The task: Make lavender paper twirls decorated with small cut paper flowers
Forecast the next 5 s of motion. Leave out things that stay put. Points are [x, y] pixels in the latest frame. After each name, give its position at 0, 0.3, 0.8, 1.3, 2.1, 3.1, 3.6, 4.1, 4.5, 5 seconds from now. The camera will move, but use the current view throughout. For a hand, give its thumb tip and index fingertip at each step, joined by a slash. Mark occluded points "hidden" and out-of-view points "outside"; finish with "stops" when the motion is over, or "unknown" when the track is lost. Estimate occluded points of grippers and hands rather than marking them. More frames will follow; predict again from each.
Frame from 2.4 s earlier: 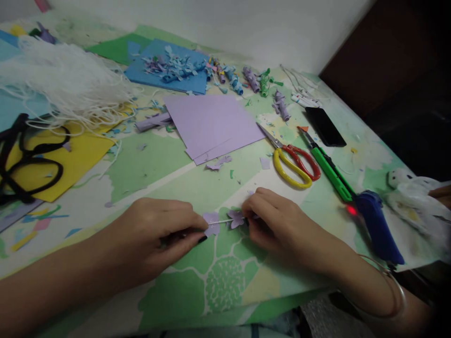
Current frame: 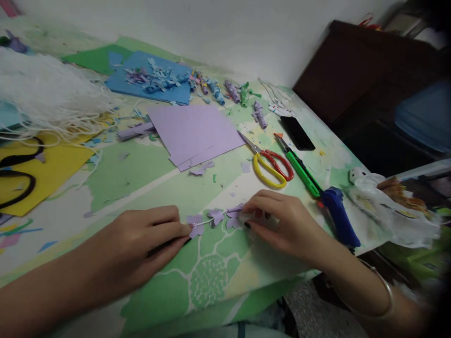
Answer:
white string with lavender paper cutouts: [216, 217] [216, 217] [215, 216] [215, 219] [203, 226] [190, 219] [193, 223] [193, 226] stops
left hand: [184, 236]/[194, 238] [186, 233]/[195, 237] [184, 234]/[193, 240] [182, 235]/[193, 238] [177, 226]/[189, 227] [177, 207]/[183, 194] [185, 220]/[184, 216] [183, 220]/[182, 224] [182, 220]/[182, 226] [177, 222]/[182, 228]
right hand: [252, 219]/[244, 216] [229, 232]/[236, 223] [243, 220]/[238, 223] [241, 221]/[232, 212] [219, 224]/[220, 225] [196, 211]/[190, 200] [202, 210]/[194, 213] [204, 214]/[196, 220] [199, 224]/[195, 226] [202, 214]/[194, 218]

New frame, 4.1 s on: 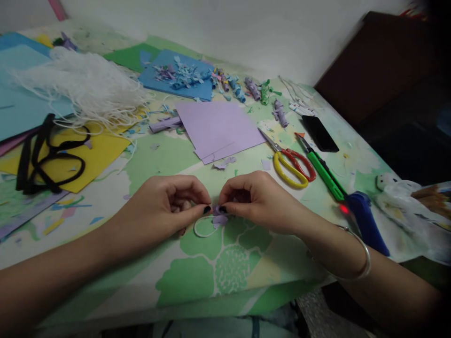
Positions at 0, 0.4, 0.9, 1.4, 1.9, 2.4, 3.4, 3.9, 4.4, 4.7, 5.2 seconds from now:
white string with lavender paper cutouts: [219, 216] [221, 219] [219, 219] [220, 220] [221, 217] [219, 214] [218, 217] [217, 217] [223, 217] [246, 201] [320, 19]
left hand: [211, 209]/[210, 213] [209, 210]/[208, 215] [203, 211]/[209, 217] [208, 216]/[218, 224] [208, 224]/[223, 229] [206, 228]/[220, 231] [203, 213]/[216, 220] [204, 210]/[207, 218] [198, 219]/[198, 227] [224, 182]/[218, 187] outside
right hand: [228, 206]/[222, 211] [224, 215]/[221, 216] [226, 206]/[218, 209] [226, 208]/[218, 210] [225, 207]/[217, 210] [226, 209]/[219, 209] [228, 213]/[222, 219] [223, 214]/[219, 218] [237, 205]/[230, 209] [250, 174]/[238, 161] outside

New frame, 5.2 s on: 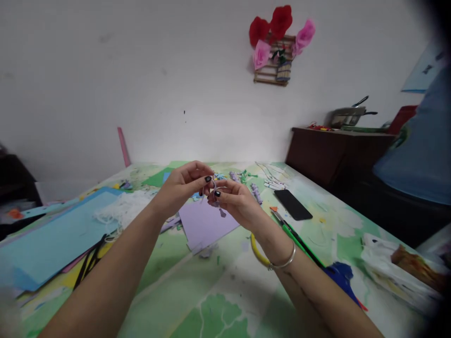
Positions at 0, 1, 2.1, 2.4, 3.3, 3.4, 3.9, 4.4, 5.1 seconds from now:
left hand: [212, 179]/[212, 176] [216, 185]/[213, 178] [211, 192]/[211, 183] [212, 191]/[210, 182] [213, 194]/[213, 188] [212, 195]/[211, 190] [212, 193]/[212, 189] [213, 194]/[212, 190] [215, 197]/[220, 183]
right hand: [215, 195]/[214, 189] [220, 192]/[219, 191] [215, 196]/[216, 196] [214, 191]/[216, 192] [222, 186]/[218, 190] [221, 187]/[219, 191] [220, 187]/[217, 187] [219, 187]/[218, 191] [217, 184]/[219, 191]

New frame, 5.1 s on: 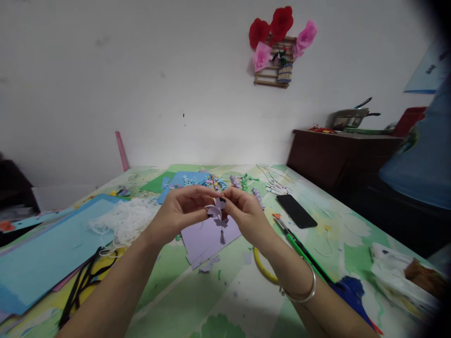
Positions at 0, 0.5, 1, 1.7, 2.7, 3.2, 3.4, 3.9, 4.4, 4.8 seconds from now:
white string with lavender paper cutouts: [221, 221] [220, 217] [219, 215] [218, 213] [215, 218] [217, 213] stops
left hand: [215, 212]/[221, 197] [216, 207]/[215, 200] [217, 207]/[218, 200] [217, 203]/[217, 190] [212, 206]/[216, 194] [213, 202]/[214, 189] [214, 203]/[215, 189] [215, 205]/[218, 196] [217, 205]/[220, 198] [218, 206]/[221, 200]
right hand: [218, 198]/[220, 205] [222, 199]/[220, 199] [223, 202]/[223, 206] [223, 200]/[222, 201] [223, 207]/[221, 213] [214, 206]/[217, 202] [215, 207]/[216, 201] [220, 206]/[216, 204] stops

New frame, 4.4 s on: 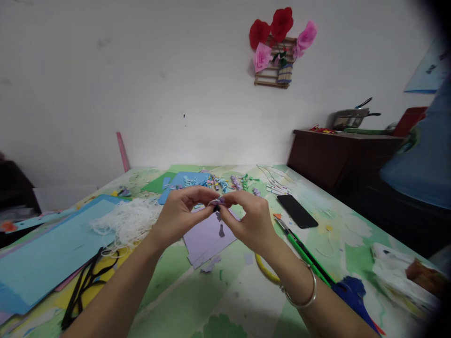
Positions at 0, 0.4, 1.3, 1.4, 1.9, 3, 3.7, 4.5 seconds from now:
white string with lavender paper cutouts: [219, 215] [220, 214] [216, 225] [217, 225] [218, 235] [231, 223] [262, 207] [255, 201]
lavender rolled paper tube with black dots: hidden hidden hidden hidden hidden [174, 214] [214, 193] [217, 192]
left hand: [219, 205]/[222, 199] [220, 206]/[223, 200] [204, 198]/[215, 202] [208, 199]/[218, 202] [217, 206]/[213, 209] [168, 221]/[165, 219] [199, 206]/[202, 193] [199, 208]/[206, 195]
right hand: [223, 204]/[219, 205] [224, 206]/[220, 207] [224, 202]/[218, 198] [221, 204]/[218, 200] [212, 213]/[214, 211] [226, 199]/[225, 196] [258, 177]/[258, 179] [254, 183]/[251, 180]

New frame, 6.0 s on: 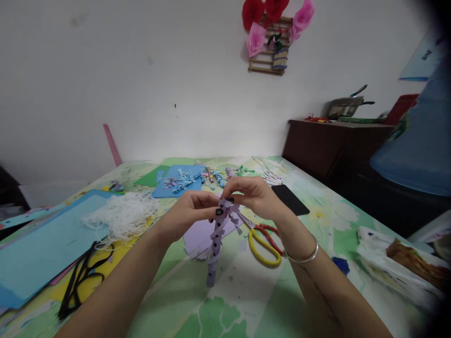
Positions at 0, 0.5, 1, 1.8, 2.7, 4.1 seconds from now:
white string with lavender paper cutouts: [234, 218] [233, 214] [227, 215] [229, 216] [204, 211] [154, 204]
lavender rolled paper tube with black dots: [216, 241] [225, 223] [219, 229] [212, 225] [206, 218] [161, 207]
left hand: [225, 212]/[226, 209] [224, 206]/[219, 192] [221, 206]/[221, 196] [216, 200]/[215, 195] [203, 188]/[198, 184] [150, 173]/[146, 169]
right hand: [229, 198]/[225, 201] [229, 192]/[223, 196] [228, 195]/[223, 197] [229, 193]/[222, 194] [194, 212]/[201, 195] unknown

